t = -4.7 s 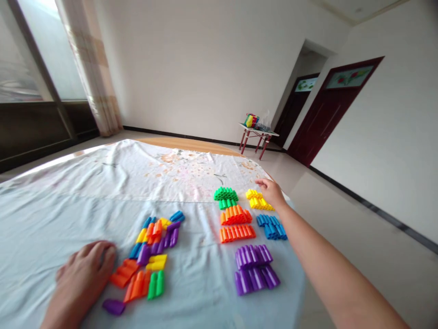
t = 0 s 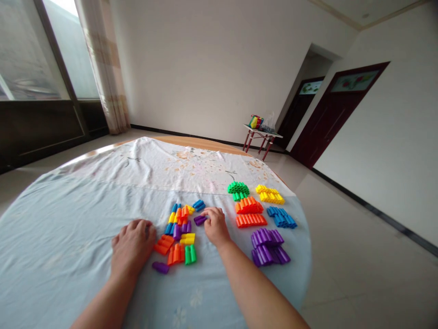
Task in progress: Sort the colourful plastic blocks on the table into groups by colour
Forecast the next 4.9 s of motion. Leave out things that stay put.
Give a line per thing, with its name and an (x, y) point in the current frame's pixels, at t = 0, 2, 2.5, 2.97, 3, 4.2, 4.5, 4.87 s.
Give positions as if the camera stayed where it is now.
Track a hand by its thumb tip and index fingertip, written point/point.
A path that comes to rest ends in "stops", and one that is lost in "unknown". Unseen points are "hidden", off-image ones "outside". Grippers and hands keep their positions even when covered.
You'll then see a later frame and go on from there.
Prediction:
small purple block: (201, 219) (277, 233) hidden hidden hidden hidden hidden hidden
red-orange block bunch: (164, 244) (164, 244) (164, 244) (164, 244) (164, 244) hidden hidden (209, 225)
row of three orange blocks: (177, 254) (177, 254) (177, 254) (177, 254) (177, 254) (191, 251) (191, 246) (209, 248)
yellow block pair: (188, 239) (188, 239) (188, 239) (188, 239) (188, 239) (204, 227) stops
purple block pair: (177, 232) (177, 232) (177, 232) (177, 232) (177, 232) (188, 230) stops
right hand: (209, 220)/(201, 216) (281, 241)/(267, 224) (256, 222)/(248, 213) (182, 259)/(184, 233) (178, 265)/(182, 234) (184, 259)/(184, 252) (188, 252)/(185, 244) (216, 222)/(210, 216)

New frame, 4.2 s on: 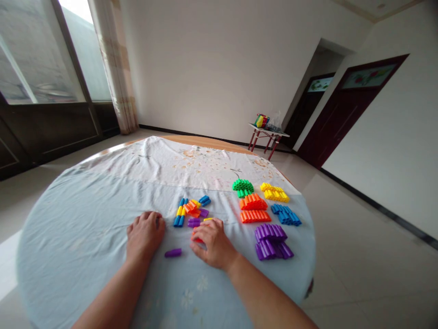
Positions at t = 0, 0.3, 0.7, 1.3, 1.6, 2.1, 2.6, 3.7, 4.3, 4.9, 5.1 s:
red-orange block bunch: hidden hidden (214, 219) (217, 223) (218, 219) (221, 222) (225, 220) (255, 211) hidden hidden hidden
row of three orange blocks: (197, 241) (197, 237) (213, 239) (213, 239) (213, 239) (213, 239) (213, 239) (213, 239) (213, 239) (213, 236) (213, 234)
left hand: (162, 218)/(162, 219) (163, 218)/(162, 219) (168, 218)/(167, 216) (184, 211)/(182, 208) (173, 210)/(170, 212) (173, 212)/(170, 214) stops
right hand: (191, 247)/(190, 241) (194, 242)/(192, 234) (221, 215)/(215, 210) (217, 221)/(218, 214) (217, 223)/(219, 212) (225, 227)/(218, 213) (230, 224)/(224, 220) (257, 216)/(252, 213) (227, 234)/(224, 226) (209, 246)/(208, 232) (209, 242)/(208, 226)

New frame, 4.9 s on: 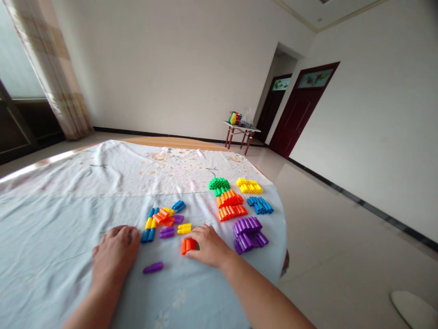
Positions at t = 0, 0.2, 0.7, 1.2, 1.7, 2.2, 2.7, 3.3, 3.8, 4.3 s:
row of three orange blocks: (189, 245) (188, 243) (226, 198) (241, 193) (240, 194) stops
right hand: (185, 257)/(182, 242) (184, 252)/(182, 235) (230, 203)/(225, 190) (243, 197)/(237, 188) (243, 197)/(237, 190) (246, 197)/(239, 189) (244, 199)/(236, 193) (244, 196)/(239, 193) (241, 198)/(235, 191) (242, 200)/(234, 194)

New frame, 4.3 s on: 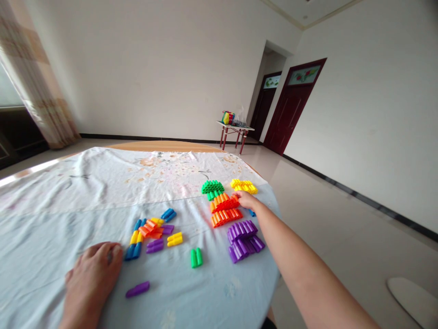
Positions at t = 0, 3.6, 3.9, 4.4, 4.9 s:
green block pair: (196, 258) (196, 258) (196, 258) (191, 248) (185, 238)
yellow block pair: (175, 239) (242, 179) (245, 184) stops
right hand: (237, 202)/(229, 197) (238, 174)/(235, 174) (192, 217)/(190, 214) (189, 262)/(183, 244) (187, 246)/(182, 236)

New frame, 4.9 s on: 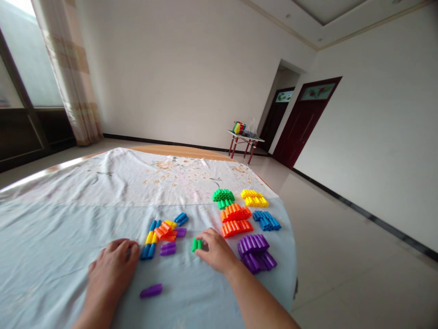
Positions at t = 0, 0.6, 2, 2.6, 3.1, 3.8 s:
green block pair: (197, 244) (199, 237) (216, 193) hidden hidden hidden
purple block pair: (181, 232) (181, 232) (181, 232) (185, 235) (190, 239) (193, 240)
orange block cluster: (166, 232) (166, 232) (166, 232) (166, 232) (173, 237) (168, 241)
left hand: (137, 243)/(138, 247) (136, 242)/(137, 246) (137, 243)/(140, 247) (136, 245)/(140, 248) (141, 244)/(144, 242) (167, 253)/(169, 241)
right hand: (199, 252)/(194, 241) (201, 241)/(197, 233) (212, 190)/(210, 187) (184, 239)/(180, 233) (190, 247)/(187, 236) (194, 249)/(193, 237)

